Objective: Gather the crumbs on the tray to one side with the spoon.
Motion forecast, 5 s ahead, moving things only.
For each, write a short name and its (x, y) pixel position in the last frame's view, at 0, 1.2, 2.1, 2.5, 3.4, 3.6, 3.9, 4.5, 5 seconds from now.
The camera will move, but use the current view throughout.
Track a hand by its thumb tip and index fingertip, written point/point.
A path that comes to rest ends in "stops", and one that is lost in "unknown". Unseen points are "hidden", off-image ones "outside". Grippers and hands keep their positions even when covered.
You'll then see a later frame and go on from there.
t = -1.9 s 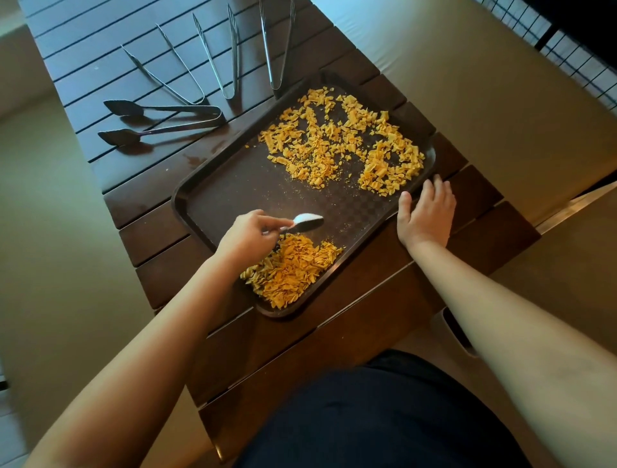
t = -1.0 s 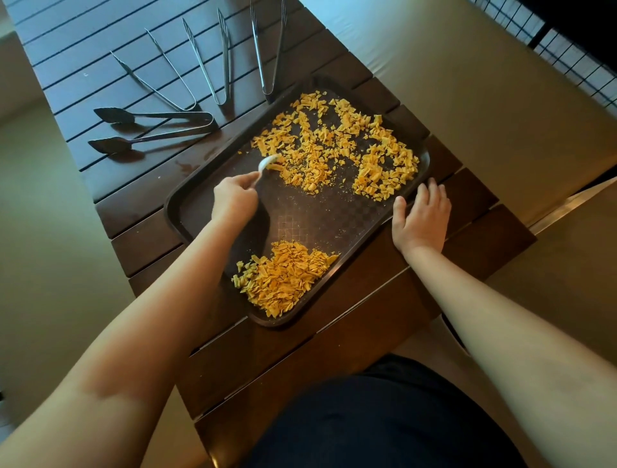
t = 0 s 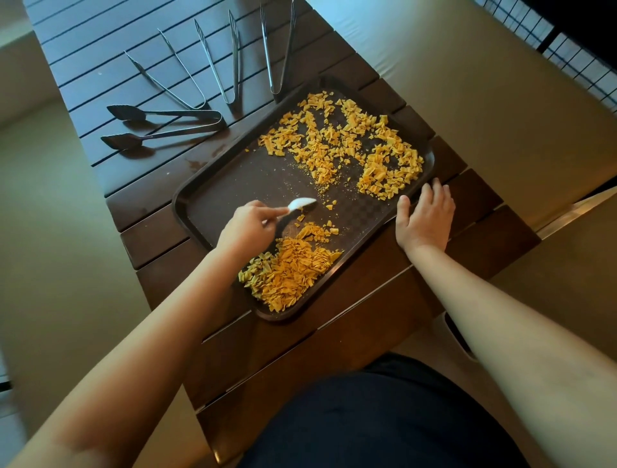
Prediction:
white plastic spoon: (297, 205) (314, 215) (295, 228) (333, 181) (302, 210) (299, 214) (316, 218) (321, 226) (328, 210)
left hand: (273, 212)/(286, 203) (289, 220)/(305, 214) (267, 232)/(284, 227) (306, 193)/(323, 182) (277, 217)/(290, 211) (275, 221)/(288, 215) (295, 218)/(308, 215) (296, 225)/(311, 223) (298, 214)/(318, 201)
right hand: (404, 194)/(428, 184) (405, 194)/(428, 185) (405, 194)/(428, 184) (404, 194)/(428, 184) (405, 195)/(428, 185) (404, 194)/(428, 184) (405, 194)/(428, 185) (405, 194)/(428, 184) (407, 193)/(439, 175)

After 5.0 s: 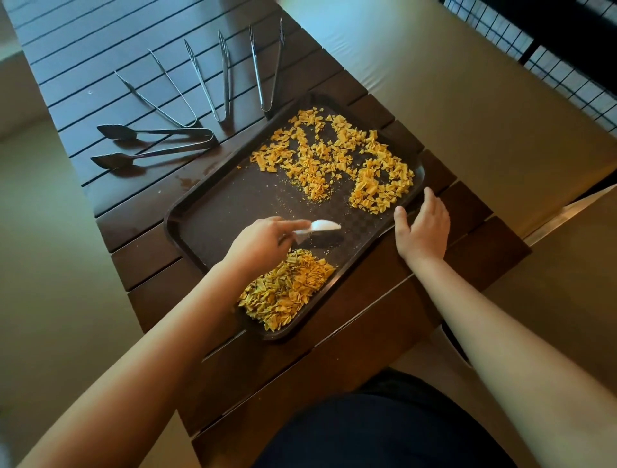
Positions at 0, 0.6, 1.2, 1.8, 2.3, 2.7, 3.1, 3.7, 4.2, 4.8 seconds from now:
white plastic spoon: (321, 226) (355, 154) (341, 209) (334, 215) (366, 208) (324, 242) (353, 205) (338, 222) (331, 248) (314, 228)
left hand: (291, 231)/(311, 218) (334, 161)/(351, 142) (321, 208)/(341, 202) (312, 213)/(332, 204) (346, 205)/(367, 196) (305, 235)/(327, 230) (334, 202)/(353, 194) (316, 217)/(338, 210) (310, 237)/(334, 236) (294, 227)/(312, 217)

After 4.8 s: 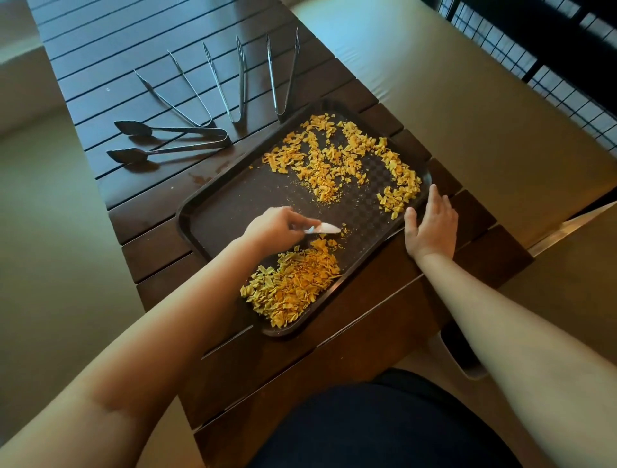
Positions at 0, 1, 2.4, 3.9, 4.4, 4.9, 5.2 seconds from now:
white plastic spoon: (323, 229) (320, 253) (381, 210) (387, 207) (373, 193) (352, 228) (373, 192)
pile of yellow crumbs: (291, 283) (289, 288) (296, 284) (303, 286) (299, 286) (292, 285) (302, 286)
left hand: (304, 227)/(321, 218) (301, 248)/(320, 244) (360, 206)/(374, 206) (365, 203)/(385, 198) (347, 195)/(368, 186) (326, 220)/(347, 219) (349, 194)/(366, 185)

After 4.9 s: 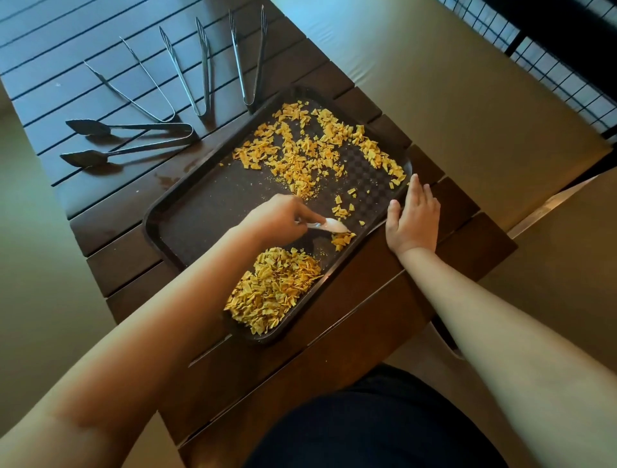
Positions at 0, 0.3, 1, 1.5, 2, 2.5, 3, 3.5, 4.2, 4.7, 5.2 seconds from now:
white plastic spoon: (331, 226) (351, 186) (361, 195) (333, 221) (347, 206) (344, 185) (301, 248) (332, 200) (317, 210) (318, 233) (353, 185)
left hand: (302, 219)/(325, 216) (326, 189)/(344, 178) (335, 195)/(356, 190) (304, 218)/(323, 214) (322, 205)/(341, 201) (321, 188)/(337, 182) (283, 247)/(292, 242) (312, 205)/(322, 197) (298, 214)/(308, 206) (299, 232)/(312, 226) (330, 180)/(346, 171)

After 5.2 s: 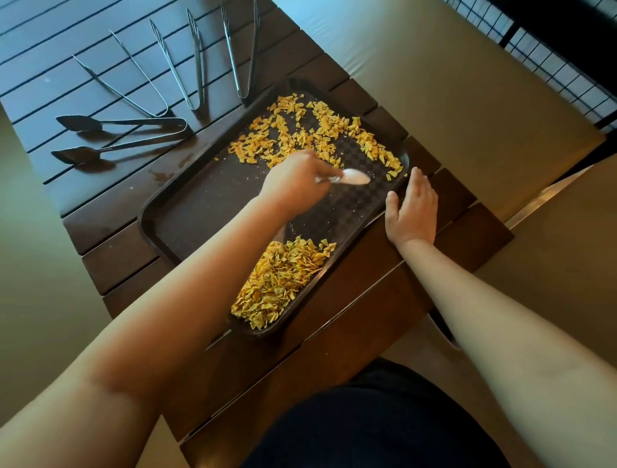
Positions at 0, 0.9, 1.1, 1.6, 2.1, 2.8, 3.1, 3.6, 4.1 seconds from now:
white plastic spoon: (351, 177) (375, 173) (354, 146) (375, 168) (385, 166) (366, 180) (351, 183) (350, 205) (344, 155)
left hand: (328, 172)/(343, 163) (354, 168)/(369, 160) (335, 151)/(345, 140) (351, 168)/(364, 160) (358, 169)/(373, 160) (343, 183)/(355, 176) (325, 183)/(342, 177) (323, 201)/(340, 202) (322, 163)/(336, 154)

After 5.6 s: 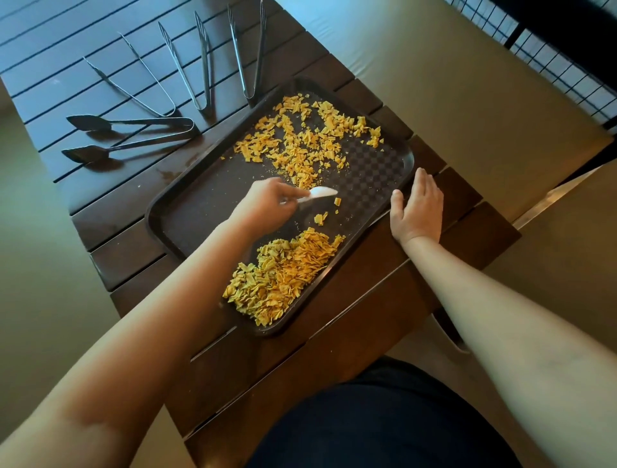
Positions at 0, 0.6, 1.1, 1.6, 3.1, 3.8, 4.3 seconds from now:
white plastic spoon: (319, 193) (328, 214) (313, 241) (295, 232) (302, 263) (320, 239) (318, 188)
left hand: (296, 198)/(309, 190) (309, 212)/(321, 206) (294, 236)/(307, 232) (276, 233)/(287, 226) (284, 260)/(299, 255) (301, 236)/(314, 233) (294, 193)/(308, 183)

